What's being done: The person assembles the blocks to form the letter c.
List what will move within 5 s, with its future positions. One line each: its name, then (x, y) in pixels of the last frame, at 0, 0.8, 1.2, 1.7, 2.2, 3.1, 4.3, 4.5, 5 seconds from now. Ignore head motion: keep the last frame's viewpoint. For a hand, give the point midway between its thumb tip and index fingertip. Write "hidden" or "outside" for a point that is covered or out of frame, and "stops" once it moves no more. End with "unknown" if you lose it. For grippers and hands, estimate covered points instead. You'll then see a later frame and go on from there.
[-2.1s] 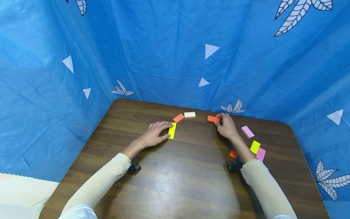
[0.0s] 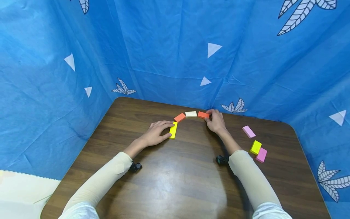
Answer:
light pink rectangular block: (249, 131) (249, 131) (249, 131) (249, 131) (249, 131) (248, 132) (244, 131) (243, 131) (237, 131)
right hand: (207, 115) (206, 115) (207, 117) (220, 122) (246, 127) (254, 137) (249, 136) (248, 135) (242, 135)

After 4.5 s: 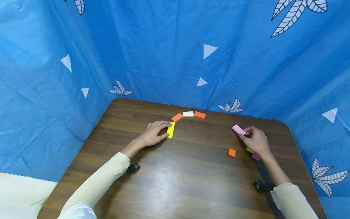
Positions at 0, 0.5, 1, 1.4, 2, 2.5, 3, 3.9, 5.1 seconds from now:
light pink rectangular block: (239, 130) (233, 131) (228, 132) (223, 132) (217, 134) (212, 134) (206, 135) (192, 138) (177, 143)
right hand: (244, 134) (238, 135) (233, 136) (229, 137) (223, 138) (217, 138) (211, 139) (196, 142) (181, 147)

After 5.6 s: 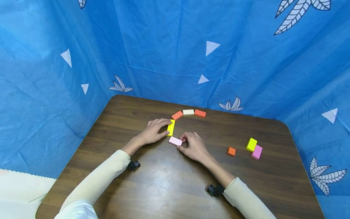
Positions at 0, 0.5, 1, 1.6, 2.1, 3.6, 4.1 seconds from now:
right hand: (179, 145) (176, 147) (174, 147) (190, 144) (228, 142) (252, 146) (253, 144)

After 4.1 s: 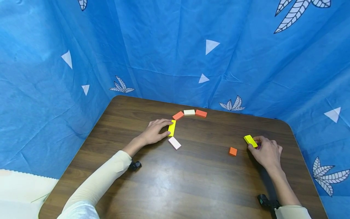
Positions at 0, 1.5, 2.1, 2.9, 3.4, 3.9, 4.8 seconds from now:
yellow rectangular block: (251, 142) (232, 140) (220, 143) (205, 146) (198, 147) (190, 149) (186, 150)
right hand: (254, 144) (235, 143) (222, 145) (207, 148) (199, 150) (191, 151) (187, 153)

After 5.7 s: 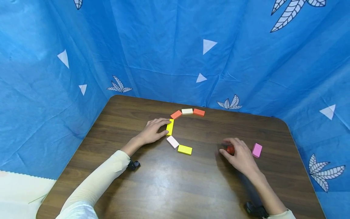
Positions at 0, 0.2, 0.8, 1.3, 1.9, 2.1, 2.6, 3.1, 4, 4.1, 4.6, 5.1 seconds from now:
bright pink rectangular block: (257, 150) (257, 150) (257, 149) (256, 149) (253, 147) (251, 147) (244, 145) (237, 143) (221, 147) (219, 148) (212, 151) (207, 151)
right hand: (224, 147) (237, 146) (258, 149) (258, 151) (255, 148) (252, 148) (246, 146) (239, 145) (223, 148) (221, 149) (212, 152) (207, 152)

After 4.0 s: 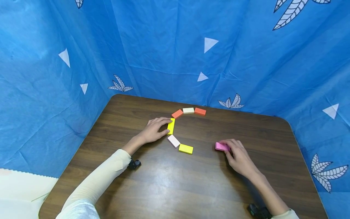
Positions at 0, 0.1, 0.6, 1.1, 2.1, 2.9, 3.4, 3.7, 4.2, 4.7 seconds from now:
bright pink rectangular block: (222, 147) (220, 147) (213, 151) (207, 151) (201, 150) stops
right hand: (224, 148) (222, 149) (213, 152) (208, 152) (200, 152) (209, 149) (236, 148) (232, 151) (232, 150) (231, 146)

